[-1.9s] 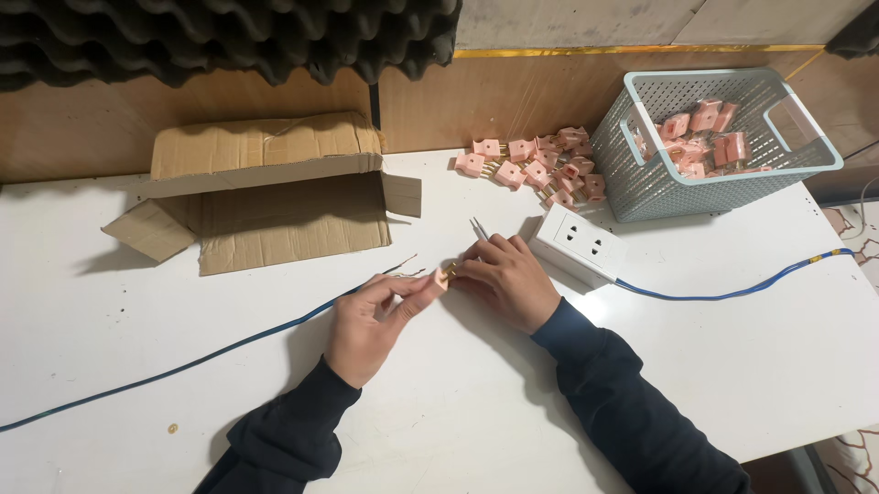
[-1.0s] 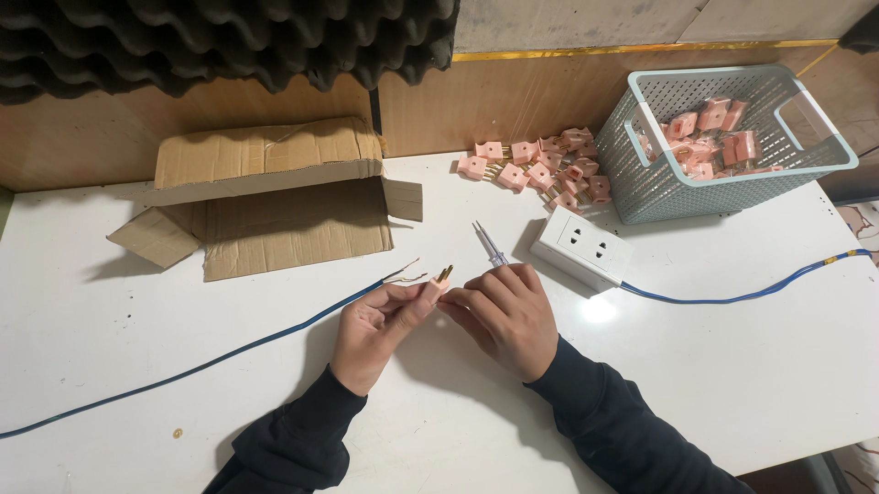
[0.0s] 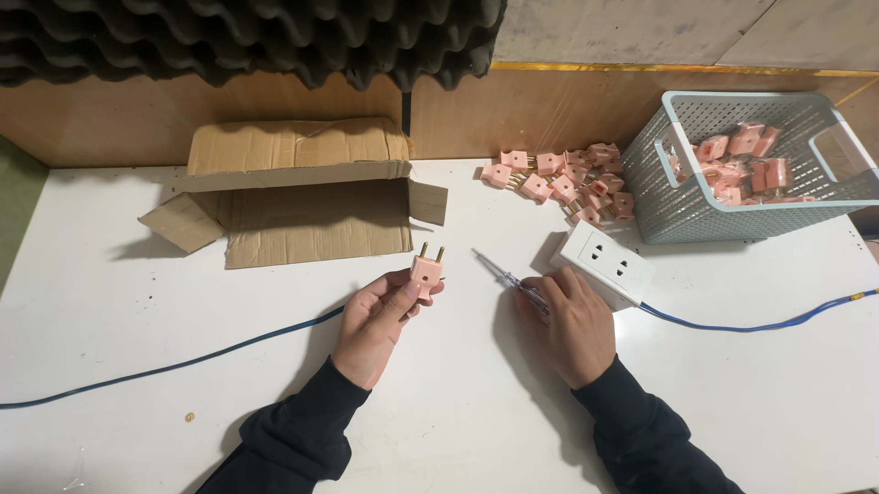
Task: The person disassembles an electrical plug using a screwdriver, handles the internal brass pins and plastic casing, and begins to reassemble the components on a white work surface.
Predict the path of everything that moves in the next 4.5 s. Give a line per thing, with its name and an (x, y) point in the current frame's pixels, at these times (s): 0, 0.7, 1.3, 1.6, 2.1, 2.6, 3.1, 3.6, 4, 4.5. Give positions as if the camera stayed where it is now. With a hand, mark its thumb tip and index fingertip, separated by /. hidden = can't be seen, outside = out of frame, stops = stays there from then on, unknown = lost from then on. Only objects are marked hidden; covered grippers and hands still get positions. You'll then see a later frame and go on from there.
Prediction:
pink two-pin plug: (426, 273) (427, 275) (427, 275) (426, 278) (424, 279) (418, 288) (446, 305) (463, 331) stops
clear-handled screwdriver: (515, 283) (499, 312) (502, 312) (506, 313) (516, 317) (499, 307) (494, 312) (497, 319) stops
left hand: (415, 285)/(427, 273) (420, 288)/(425, 282) (421, 292)/(420, 285) (421, 294)/(418, 285) (418, 295)/(414, 289) (419, 313)/(403, 306) (447, 322)/(428, 324) (453, 334)/(443, 337) (448, 334)/(442, 343) (446, 335)/(444, 344)
right hand: (522, 295)/(530, 285) (504, 326)/(507, 314) (498, 333)/(508, 312) (498, 332)/(509, 313) (497, 333)/(512, 315) (495, 326)/(499, 294) (491, 324)/(500, 313) (501, 324)/(496, 315) (503, 326)/(499, 318) (511, 323)/(492, 319)

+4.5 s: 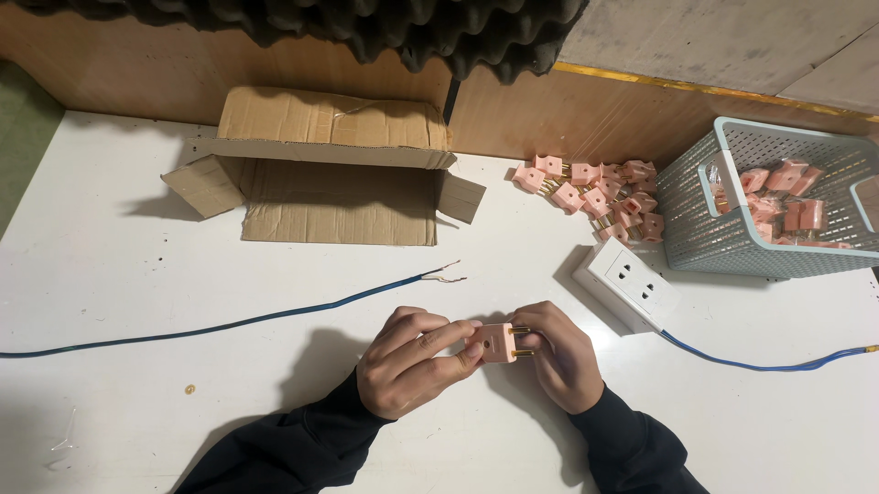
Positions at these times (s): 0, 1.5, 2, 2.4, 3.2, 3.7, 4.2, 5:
pink two-pin plug: (496, 343) (493, 330) (467, 272) (500, 309) (377, 256) (249, 165) (250, 161) (325, 162)
clear-handled screwdriver: (522, 331) (512, 335) (526, 296) (521, 283) (541, 281) stops
left hand: (475, 341)/(473, 351) (471, 337)/(458, 343) (442, 286)/(431, 285) (461, 313)/(464, 295) (436, 266)/(399, 239) (418, 299)/(392, 243) (441, 306)/(418, 248) (450, 273)/(427, 231)
right hand: (535, 335)/(513, 328) (515, 347)/(518, 339) (541, 308)/(530, 294) (537, 295)/(535, 284) (400, 253)/(412, 222) (245, 163)/(273, 146) (267, 140)/(303, 136) (452, 283)/(454, 258)

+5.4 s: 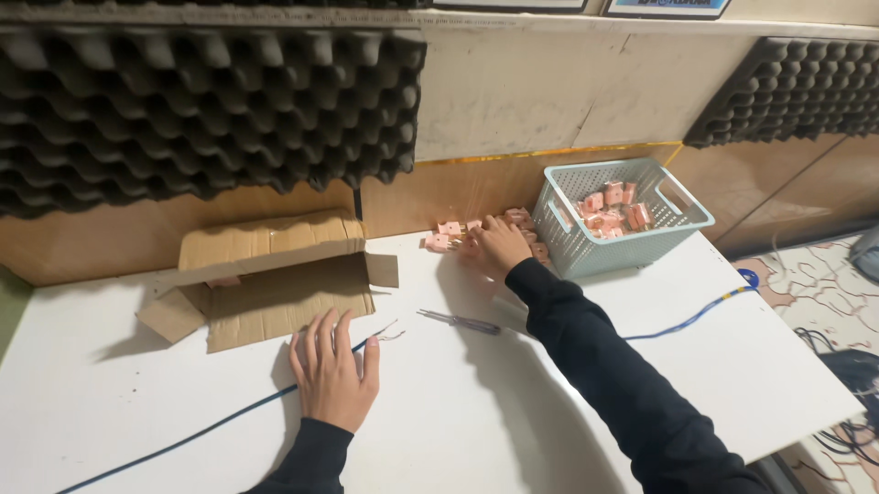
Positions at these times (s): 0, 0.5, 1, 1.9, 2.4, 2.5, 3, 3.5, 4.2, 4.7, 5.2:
clear-handled screwdriver: (461, 321) (461, 321) (461, 321) (452, 302) (463, 332) (457, 339) (452, 345) (447, 349) (437, 352) stops
pink plug body with brass pins: (471, 247) (436, 280) (416, 347) (423, 367) (432, 373) stops
left hand: (370, 342)/(351, 319) (415, 352)/(384, 311) (419, 363)/(406, 322) (425, 384)/(430, 360) (438, 389)/(426, 368) stops
right hand: (466, 247)/(472, 240) (430, 291)/(442, 274) (433, 343)/(428, 339) (467, 319)/(467, 302) (470, 330)/(465, 313) (463, 339)/(460, 317) (450, 352)/(457, 330) (443, 359)/(456, 330) (440, 353)/(434, 337) (446, 349)/(426, 327) (453, 346)/(439, 322)

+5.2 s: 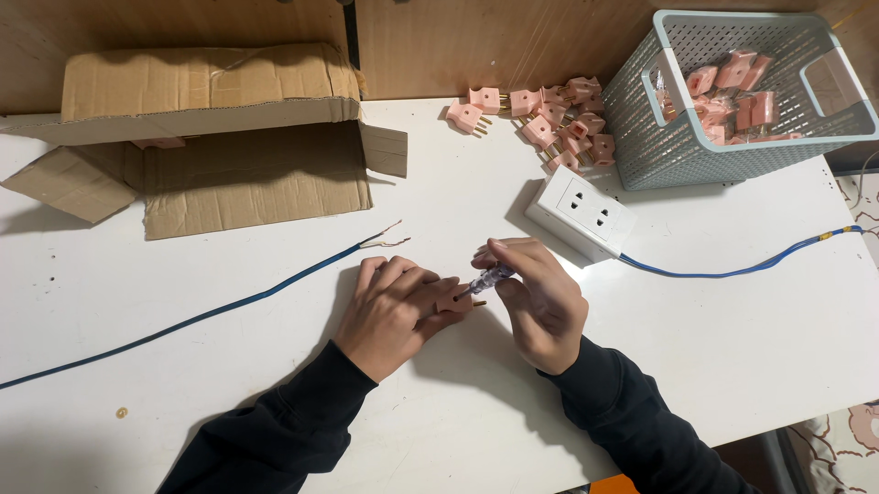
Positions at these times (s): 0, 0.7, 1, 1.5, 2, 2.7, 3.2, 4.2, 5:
clear-handled screwdriver: (483, 281) (484, 287) (484, 287) (482, 296) (484, 290) (497, 245) (471, 286) (522, 247) (465, 296)
pink plug body with brass pins: (455, 301) (454, 298) (455, 297) (453, 294) (453, 294) (440, 293) (399, 259) (439, 276) (446, 285)
left hand: (462, 315)/(456, 286) (460, 313)/(457, 283) (461, 315)/(454, 290) (461, 314)/(456, 286) (458, 312)/(459, 281) (437, 280)/(443, 257) (372, 251)/(381, 226) (440, 289)/(452, 263) (444, 306)/(454, 261)
right hand: (502, 280)/(491, 245) (501, 292)/(491, 253) (483, 308)/(488, 257) (482, 304)/(489, 267) (484, 298)/(490, 264) (515, 243)/(515, 219) (498, 275)/(491, 270) (499, 263)/(491, 228) (439, 314)/(468, 284)

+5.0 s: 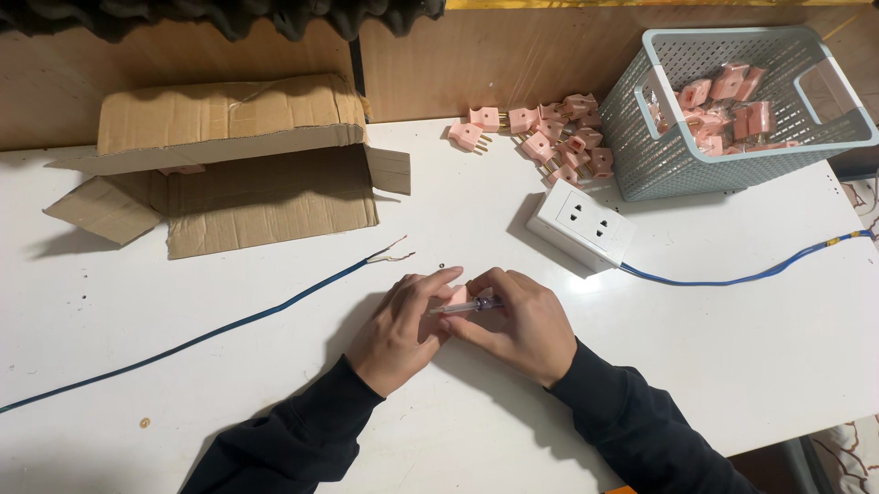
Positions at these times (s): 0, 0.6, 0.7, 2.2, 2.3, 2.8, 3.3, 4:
clear-handled screwdriver: (470, 306) (514, 276) (525, 275) (516, 234) (530, 233) (518, 287) (493, 308) (491, 311)
pink plug body with brass pins: (452, 296) (484, 288) (485, 290) (451, 340) (449, 338) (443, 334) stops
pink plug cover half: hidden (448, 306) (449, 306) (489, 274) stops
left hand: (450, 316)/(458, 272) (451, 322)/(458, 274) (453, 323)/(455, 278) (472, 365)/(452, 306) (462, 356)/(455, 307) (456, 345)/(449, 317) stops
right hand: (445, 324)/(473, 295) (483, 283)/(478, 292) (496, 277)/(488, 302) (520, 251)/(530, 235) (529, 247)/(545, 232) (529, 291)/(543, 240) (493, 319)/(500, 286) (490, 324)/(501, 293)

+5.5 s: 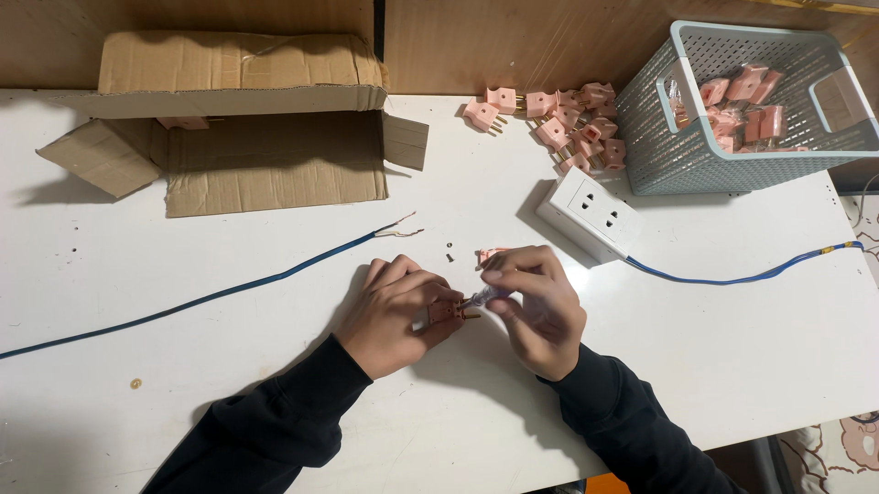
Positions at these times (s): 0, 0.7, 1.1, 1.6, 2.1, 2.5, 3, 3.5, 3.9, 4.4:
clear-handled screwdriver: (482, 296) (485, 300) (487, 297) (545, 239) (514, 270) (499, 283) (491, 287) (489, 291) (489, 289) (497, 284)
left hand: (463, 322)/(456, 306) (459, 323)/(453, 304) (457, 323)/(456, 305) (444, 268)/(437, 244) (467, 338)/(450, 290) (463, 322)/(448, 295) stops
right hand: (495, 298)/(488, 276) (486, 307)/(483, 278) (482, 310)/(485, 267) (558, 236)/(585, 195) (513, 273)/(540, 235) (495, 290)/(525, 263) (493, 294)/(510, 252) (492, 294)/(509, 254) (499, 298)/(511, 256) (511, 291)/(534, 246)

